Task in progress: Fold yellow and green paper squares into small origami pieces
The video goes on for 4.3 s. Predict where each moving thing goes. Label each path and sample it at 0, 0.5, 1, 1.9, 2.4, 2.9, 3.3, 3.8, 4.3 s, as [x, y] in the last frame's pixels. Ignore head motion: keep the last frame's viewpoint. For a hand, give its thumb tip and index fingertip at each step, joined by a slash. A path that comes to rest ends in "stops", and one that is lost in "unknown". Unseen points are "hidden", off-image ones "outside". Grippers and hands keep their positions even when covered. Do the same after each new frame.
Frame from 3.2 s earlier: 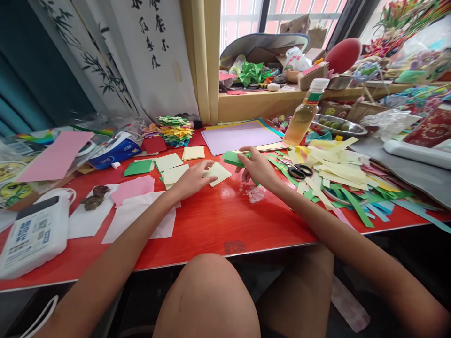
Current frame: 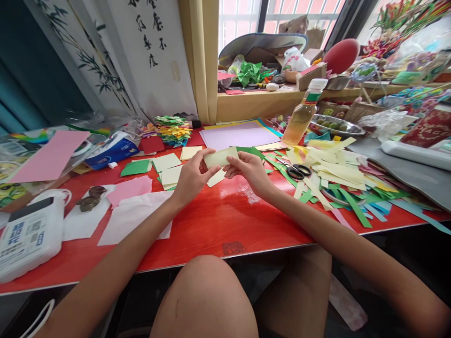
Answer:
pale yellow paper square: [221, 158] [221, 159] [221, 159] [214, 186] [224, 186] [223, 159] [233, 165] stops
left hand: [220, 167]/[216, 152] [221, 166]/[216, 155] [221, 167]/[216, 155] [220, 169]/[219, 172] [220, 168]/[219, 172] [204, 157]/[206, 159] [217, 184]/[213, 175] [217, 184]/[214, 180] [209, 170]/[210, 172]
right hand: [230, 155]/[229, 164] [231, 155]/[229, 164] [231, 155]/[230, 165] [218, 175]/[226, 181] [219, 172]/[223, 179] [234, 156]/[237, 165] [245, 149]/[244, 152] [245, 150]/[243, 157] [232, 155]/[230, 174]

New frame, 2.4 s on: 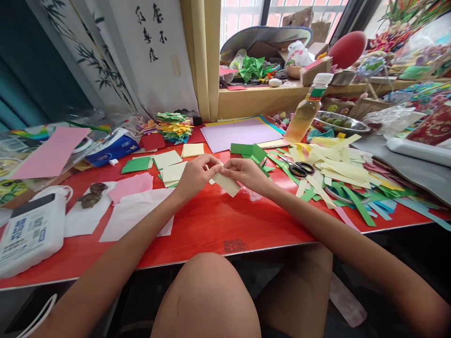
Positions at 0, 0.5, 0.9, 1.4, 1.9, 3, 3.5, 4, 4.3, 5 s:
pale yellow paper square: [226, 183] [225, 155] [235, 161] stops
pale yellow paper square: [217, 173] [217, 173] [217, 173] [217, 173] [219, 177] [223, 157] [226, 157] [225, 158] [224, 162] [226, 182]
left hand: [221, 165]/[220, 169] [205, 154]/[208, 156] [219, 181]/[215, 172] [219, 181]/[215, 177] [210, 167]/[211, 169] [221, 162]/[218, 154] [223, 165]/[220, 154] [223, 166]/[221, 155] [223, 166]/[222, 155] [221, 163]/[219, 167]
right hand: [220, 169]/[224, 176] [236, 152]/[239, 162] [247, 146]/[246, 149] [247, 146]/[245, 154] [234, 152]/[232, 172] [229, 158]/[223, 158] [230, 155]/[226, 158] [230, 154]/[225, 160] [227, 158]/[225, 165] [223, 167]/[224, 174]

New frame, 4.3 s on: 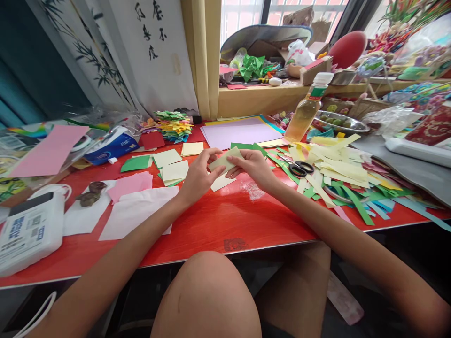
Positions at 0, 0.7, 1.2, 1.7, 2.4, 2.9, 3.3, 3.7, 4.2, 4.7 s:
pale yellow paper square: [225, 161] [228, 180] [211, 164] [237, 160] hidden hidden hidden hidden hidden hidden
pale yellow paper square: [221, 182] [221, 182] [221, 182] [221, 175] [213, 150] [225, 158] [222, 158] [228, 156] [228, 156] [222, 169]
left hand: [223, 165]/[223, 154] [221, 162]/[220, 166] [203, 147]/[204, 151] [219, 178]/[217, 169] [204, 152]/[205, 147] [213, 163]/[223, 150] [213, 158]/[218, 139] [224, 168]/[233, 152] [228, 172]/[236, 153] [221, 160]/[227, 151]
right hand: [228, 157]/[226, 164] [224, 166]/[225, 173] [223, 166]/[221, 176] [238, 150]/[250, 166] [228, 156]/[226, 163] [237, 150]/[232, 157] [235, 154]/[232, 161] [235, 148]/[231, 158] [236, 145]/[233, 158] [230, 156]/[224, 161]

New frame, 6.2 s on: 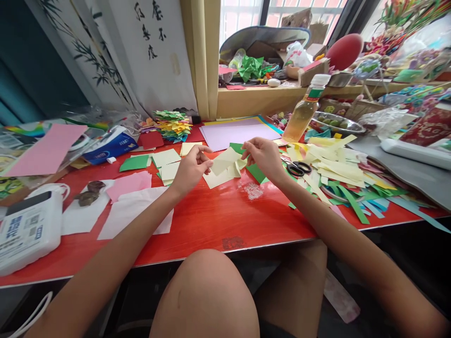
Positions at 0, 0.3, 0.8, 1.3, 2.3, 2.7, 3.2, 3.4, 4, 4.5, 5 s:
pale yellow paper square: [225, 161] [214, 151] [206, 165] [211, 150] stops
pale yellow paper square: [220, 177] [220, 177] [220, 177] [215, 176] [216, 173] [217, 171] [223, 164] [228, 167] [222, 156] stops
left hand: [213, 162]/[213, 153] [201, 158]/[204, 152] [204, 176]/[211, 183] [218, 182]/[217, 172] [217, 180]/[215, 168] [208, 172]/[216, 169] [215, 170]/[221, 160] [217, 175]/[225, 161] [218, 162]/[218, 167] [220, 162]/[220, 149] [218, 161]/[216, 147]
right hand: [245, 143]/[243, 152] [239, 143]/[237, 147] [239, 147]/[236, 154] [217, 179]/[215, 184] [228, 159]/[222, 168] [225, 161]/[224, 175] [229, 160]/[227, 161] [231, 160]/[228, 159] [229, 151]/[222, 157] [226, 156]/[224, 158] [226, 156]/[224, 159]

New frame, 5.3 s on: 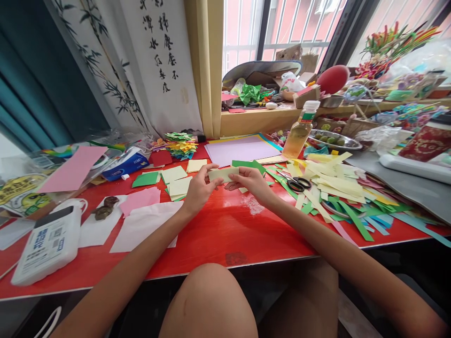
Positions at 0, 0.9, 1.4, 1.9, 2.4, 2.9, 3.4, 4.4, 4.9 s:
pale yellow paper square: [223, 176] [220, 195] [227, 191] [223, 201] [205, 181] [206, 189] [218, 177] [226, 189] [228, 191]
left hand: [223, 178]/[220, 167] [224, 182]/[223, 185] [221, 178]/[220, 184] [226, 182]/[223, 187] [199, 165]/[200, 170] [194, 172]/[201, 170] [216, 178]/[218, 180] [217, 182]/[218, 182] [219, 189]/[224, 187]
right hand: [229, 175]/[227, 177] [223, 185]/[227, 192] [228, 176]/[231, 183] [222, 186]/[225, 192] [214, 206]/[218, 213] [249, 156]/[248, 169] [224, 179]/[225, 171] [229, 177]/[224, 179] [229, 176]/[225, 181]

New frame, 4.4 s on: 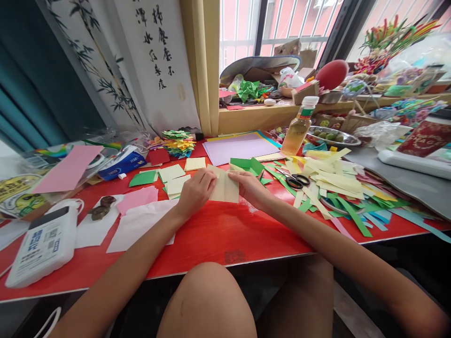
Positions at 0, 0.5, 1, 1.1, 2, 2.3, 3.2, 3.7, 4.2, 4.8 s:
pale yellow paper square: [225, 187] [226, 189] [229, 189] stops
left hand: [215, 180]/[216, 180] [217, 187]/[222, 185] [221, 188]/[226, 185] [220, 189]/[226, 185] [221, 191]/[229, 189] [221, 191]/[229, 190] [223, 193]/[230, 192] [222, 177]/[225, 177] [227, 179]/[227, 172] [226, 179]/[227, 170]

